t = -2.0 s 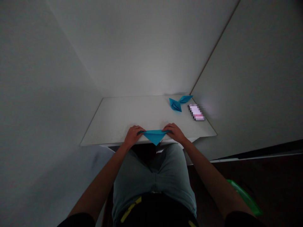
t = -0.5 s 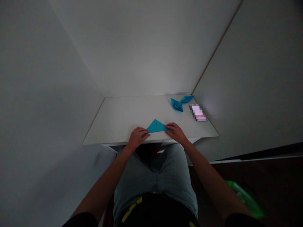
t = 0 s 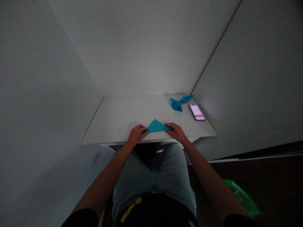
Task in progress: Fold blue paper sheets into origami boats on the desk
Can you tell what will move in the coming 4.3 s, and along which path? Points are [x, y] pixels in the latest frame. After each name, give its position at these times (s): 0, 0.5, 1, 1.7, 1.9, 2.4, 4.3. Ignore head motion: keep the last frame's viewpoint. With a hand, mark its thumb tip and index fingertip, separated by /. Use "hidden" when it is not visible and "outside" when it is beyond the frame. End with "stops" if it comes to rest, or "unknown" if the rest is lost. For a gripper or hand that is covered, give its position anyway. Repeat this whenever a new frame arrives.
left hand: [149, 131]/[149, 130] [149, 131]/[150, 129] [152, 131]/[152, 126] [152, 132]/[151, 127] [151, 132]/[150, 126] [151, 132]/[150, 125] [144, 126]/[144, 123]
right hand: [165, 130]/[164, 125] [166, 128]/[166, 125] [165, 128]/[166, 124] [165, 129]/[166, 124] [165, 129]/[165, 125] [165, 127]/[165, 127] [142, 188]/[151, 185]

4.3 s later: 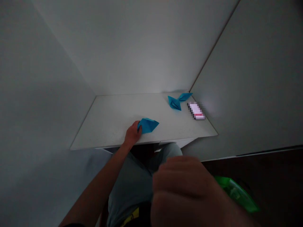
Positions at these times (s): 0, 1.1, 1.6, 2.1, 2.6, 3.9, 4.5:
blue origami paper sheet: [148, 125] [151, 127] [151, 129] [152, 130] [152, 138] [151, 127] [156, 122]
left hand: [140, 126]/[141, 123] [143, 129]/[146, 125] [145, 132]/[147, 129] [145, 128]/[147, 121] [148, 143]/[153, 132] [148, 129]/[148, 124] [155, 128]/[156, 126]
right hand: outside/[147, 224] [156, 128]/[153, 121] [157, 132]/[155, 131] [157, 127]/[154, 124] [158, 143]/[153, 134] [155, 127]/[155, 122] [153, 128]/[157, 123]

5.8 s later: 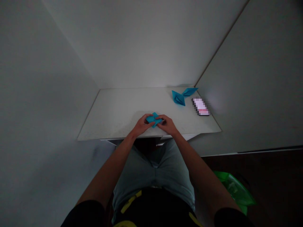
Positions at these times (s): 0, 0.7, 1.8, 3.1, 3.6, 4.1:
blue origami paper sheet: [155, 120] [154, 120] [152, 116] [176, 100] stops
left hand: [155, 123]/[153, 116] [151, 117]/[152, 119] [141, 111]/[144, 117] [140, 118]/[133, 111] stops
right hand: [157, 123]/[156, 119] [158, 117]/[158, 118] [164, 113]/[163, 118] [181, 108]/[183, 102] [179, 117]/[179, 117] [179, 117]/[179, 117]

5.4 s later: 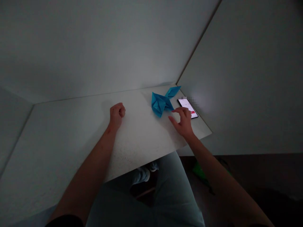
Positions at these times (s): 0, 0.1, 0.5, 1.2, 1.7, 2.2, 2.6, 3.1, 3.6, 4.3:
blue origami paper sheet: [158, 105] [158, 105] [161, 105] [125, 113] [130, 111] [128, 113] [132, 111] [132, 112] [126, 115] [129, 104]
left hand: [122, 102]/[119, 112] [122, 102]/[119, 112] [122, 103]/[120, 112] [121, 102]/[119, 98] [124, 100]/[122, 98] [125, 101]/[123, 100] [125, 102]/[127, 99] [129, 106]/[127, 102] [128, 104]/[126, 103] [123, 98]/[122, 100]
right hand: [169, 115]/[171, 111] [167, 108]/[170, 105] [164, 101]/[166, 102] [129, 106]/[131, 106] [129, 104]/[131, 100] [127, 106]/[131, 103] [131, 104]/[133, 99] [130, 104]/[132, 100] [129, 110]/[129, 103] [136, 104]/[134, 97]

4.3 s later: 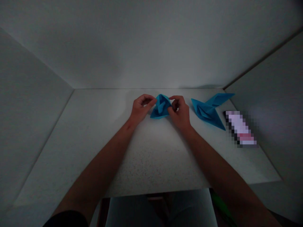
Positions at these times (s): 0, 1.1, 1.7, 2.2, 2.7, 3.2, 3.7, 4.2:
blue origami paper sheet: [161, 107] [162, 102] [162, 105] [156, 103] [157, 104] [167, 111] [170, 103] [167, 109]
left hand: [157, 99]/[153, 100] [158, 104]/[156, 101] [155, 105]/[155, 100] [146, 98]/[143, 103] [150, 99]/[154, 102] [163, 107]/[166, 99] [156, 99]/[157, 101] [158, 99]/[160, 101]
right hand: [169, 108]/[169, 100] [175, 102]/[173, 95] [174, 103]/[170, 95] [164, 112]/[167, 94] [164, 111]/[166, 104] [171, 100]/[173, 101] [195, 93]/[188, 99] [189, 94]/[189, 95]

